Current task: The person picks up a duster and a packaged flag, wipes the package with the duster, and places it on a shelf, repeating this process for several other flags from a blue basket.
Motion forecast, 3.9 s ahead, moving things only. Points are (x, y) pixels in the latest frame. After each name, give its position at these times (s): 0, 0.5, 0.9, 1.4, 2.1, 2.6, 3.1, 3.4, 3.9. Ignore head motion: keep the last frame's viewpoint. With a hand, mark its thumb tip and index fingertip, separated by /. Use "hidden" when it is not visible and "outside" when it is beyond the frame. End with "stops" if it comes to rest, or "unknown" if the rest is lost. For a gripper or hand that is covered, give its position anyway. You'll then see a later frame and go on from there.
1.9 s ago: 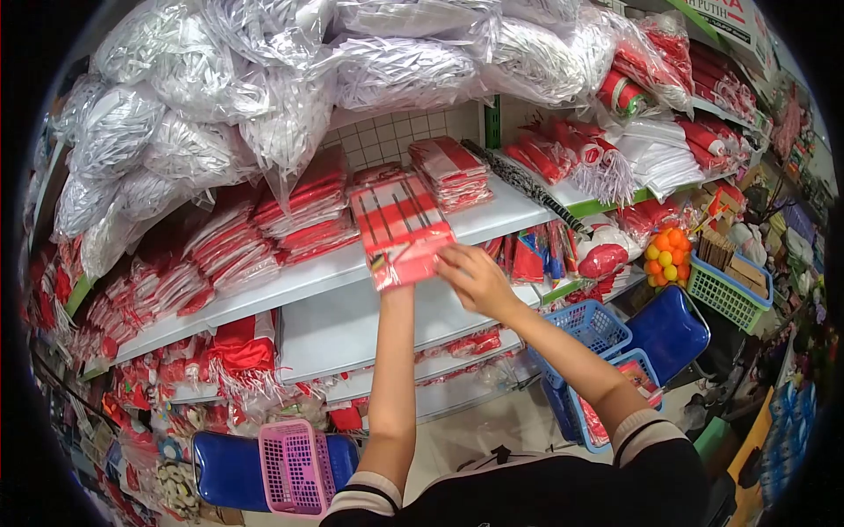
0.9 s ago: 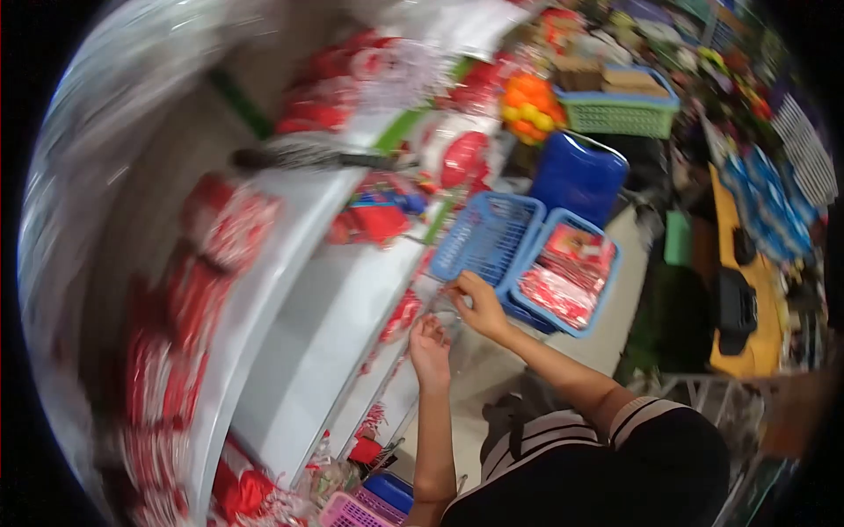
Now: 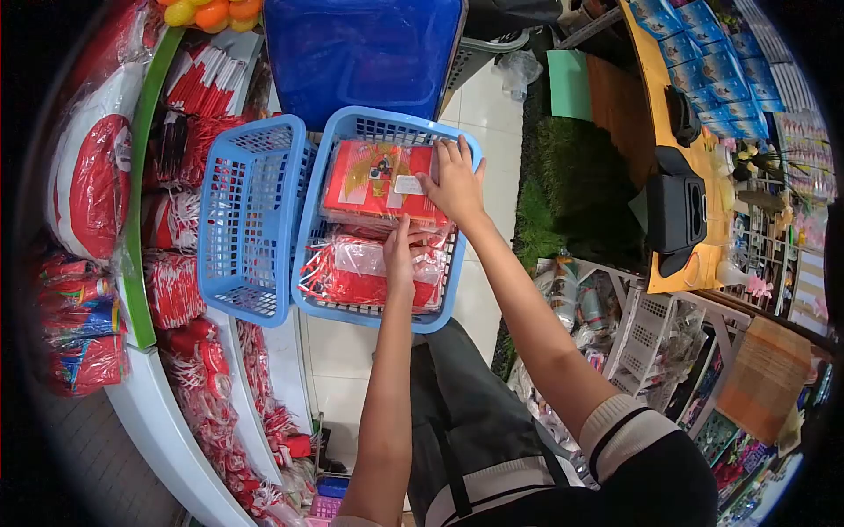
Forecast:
red packaged flag: (382, 180) (402, 260) (303, 480) hidden hidden hidden hidden hidden outside
left hand: (405, 215)/(416, 229) (405, 312)/(390, 289) outside/(283, 495) unknown
right hand: (426, 177)/(440, 145) (457, 264)/(456, 243) (350, 510)/(303, 467) unknown

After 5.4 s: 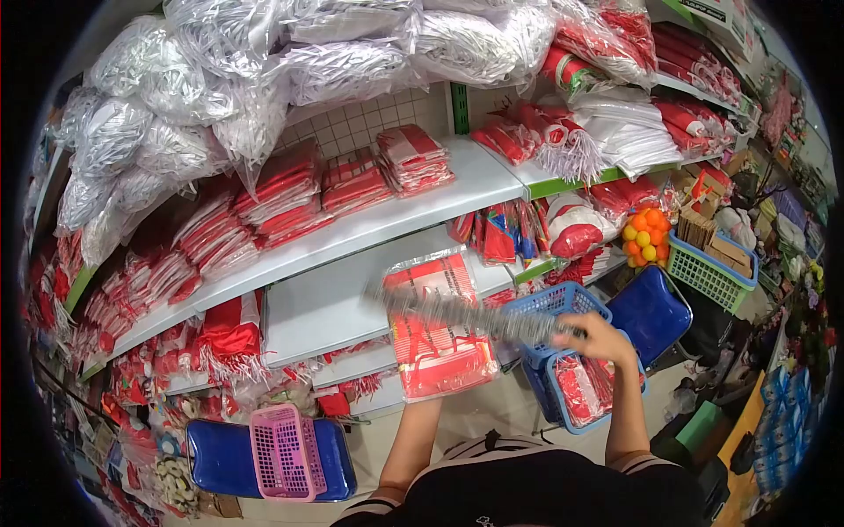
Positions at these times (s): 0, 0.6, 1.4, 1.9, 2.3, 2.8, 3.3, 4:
grey fluffy duster: (475, 316) (484, 306) (499, 287) (549, 199) (482, 160) (489, 170) stops
red packaged flag: hidden hidden hidden hidden hidden (350, 198) (346, 168) (354, 178)
right hand: (554, 339)/(562, 335) (563, 340)/(565, 333) (570, 329)/(574, 325) (586, 243)/(600, 234) (496, 182)/(502, 166) (387, 229)/(380, 220) (370, 182)/(366, 177) (599, 362)/(598, 360)

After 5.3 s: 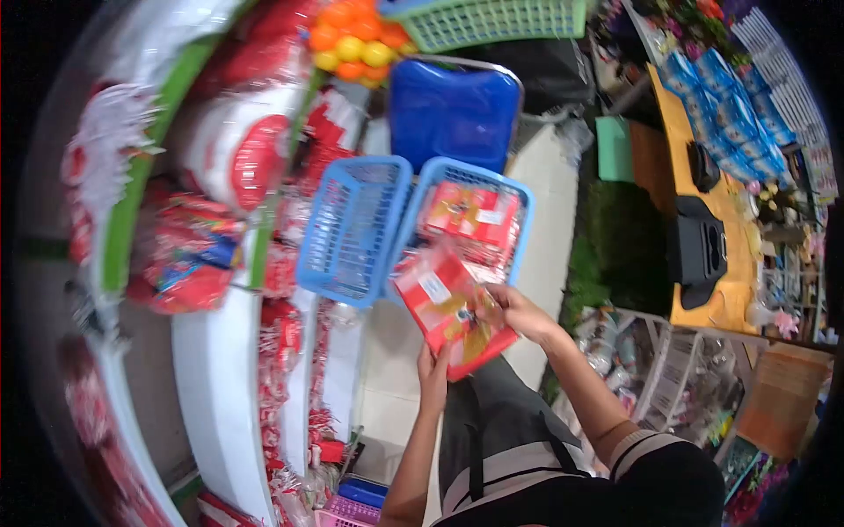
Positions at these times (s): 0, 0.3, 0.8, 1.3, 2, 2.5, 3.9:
grey fluffy duster: (95, 314) (95, 314) (80, 310) (106, 374) (270, 510) (228, 497) (147, 476)
red packaged flag: (455, 310) (316, 446) hidden hidden hidden hidden outside
left hand: (439, 345)/(442, 329) (311, 449)/(322, 417) unknown
right hand: (475, 315)/(468, 295) (340, 466)/(319, 438) (90, 348)/(78, 329) (181, 461)/(151, 415) outside/(280, 520) outside/(287, 526) outside

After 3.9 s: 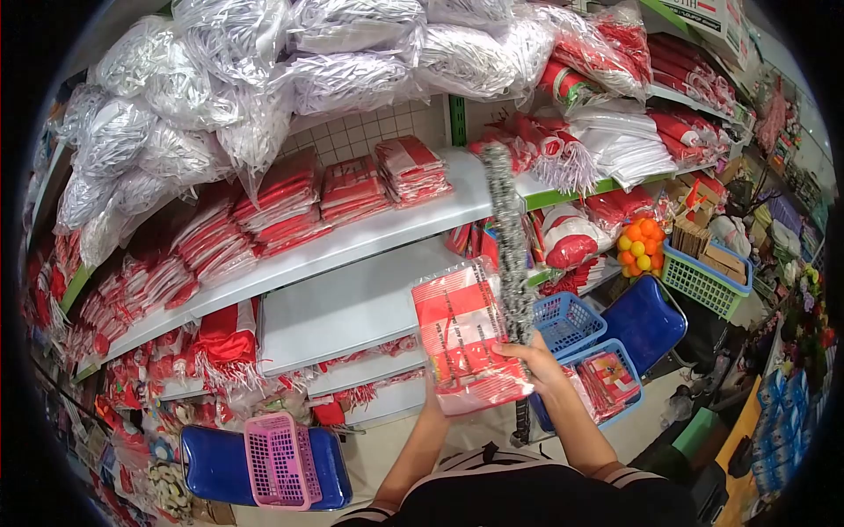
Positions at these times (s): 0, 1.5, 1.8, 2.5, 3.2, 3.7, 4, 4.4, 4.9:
grey fluffy duster: (510, 250) (491, 319) (501, 310) (493, 169) (485, 180) stops
red packaged flag: (471, 337) (452, 333) (455, 343) (451, 342) (356, 209) (345, 179) (352, 185) stops
left hand: (433, 346)/(459, 332) (411, 342)/(440, 321) (410, 341)/(445, 321) (418, 345)/(445, 328) (336, 209)/(355, 194) (339, 212)/(331, 202) (390, 250)/(394, 245) (558, 400)/(560, 402) (608, 385)/(601, 398)
right hand: (498, 343)/(500, 322) (555, 352)/(564, 348) (562, 354)/(576, 353) (501, 190)/(509, 172) (387, 237)/(377, 225) (358, 193)/(354, 188) (426, 250)/(422, 238) (592, 401)/(596, 395) (631, 384)/(642, 381)

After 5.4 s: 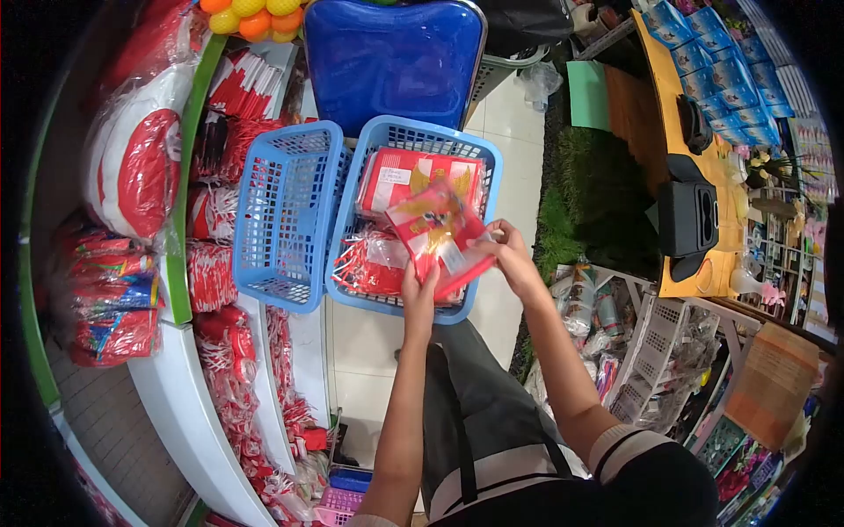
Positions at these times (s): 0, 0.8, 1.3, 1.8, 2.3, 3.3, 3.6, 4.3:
red packaged flag: (442, 237) outside outside outside outside outside outside outside
left hand: (435, 265)/(430, 255) outside outside outside outside outside outside outside

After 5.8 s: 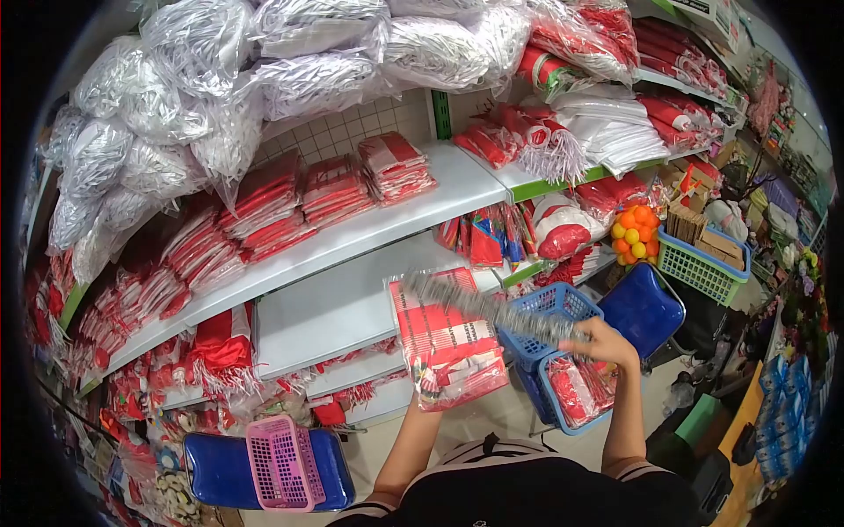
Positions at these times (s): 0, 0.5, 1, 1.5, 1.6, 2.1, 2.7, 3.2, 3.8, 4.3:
grey fluffy duster: (494, 310) (485, 306) (464, 160) (465, 173) stops
red packaged flag: (446, 339) (444, 331) (419, 356) (362, 240) (352, 215) (326, 180) (341, 198) stops
red packaged flag: (608, 363) (608, 363) (608, 363) (608, 363) (608, 363) (608, 363) (608, 363) (608, 363) (612, 369) (556, 368)
left hand: (429, 337)/(465, 327) (424, 330)/(459, 319) (399, 347)/(430, 332) (326, 239)/(354, 219) (319, 212)/(348, 194) (317, 203)/(313, 197) (485, 324)/(488, 325) (587, 392)/(587, 395) (600, 379)/(593, 391) (543, 361)/(564, 362)
right hand: (561, 350)/(577, 351) (557, 332)/(564, 327) (477, 185)/(482, 169) (402, 291)/(390, 274) (388, 249)/(377, 236) (342, 184)/(339, 179) (513, 336)/(514, 325) (630, 391)/(635, 386) (622, 385)/(626, 380) (577, 387)/(585, 380)

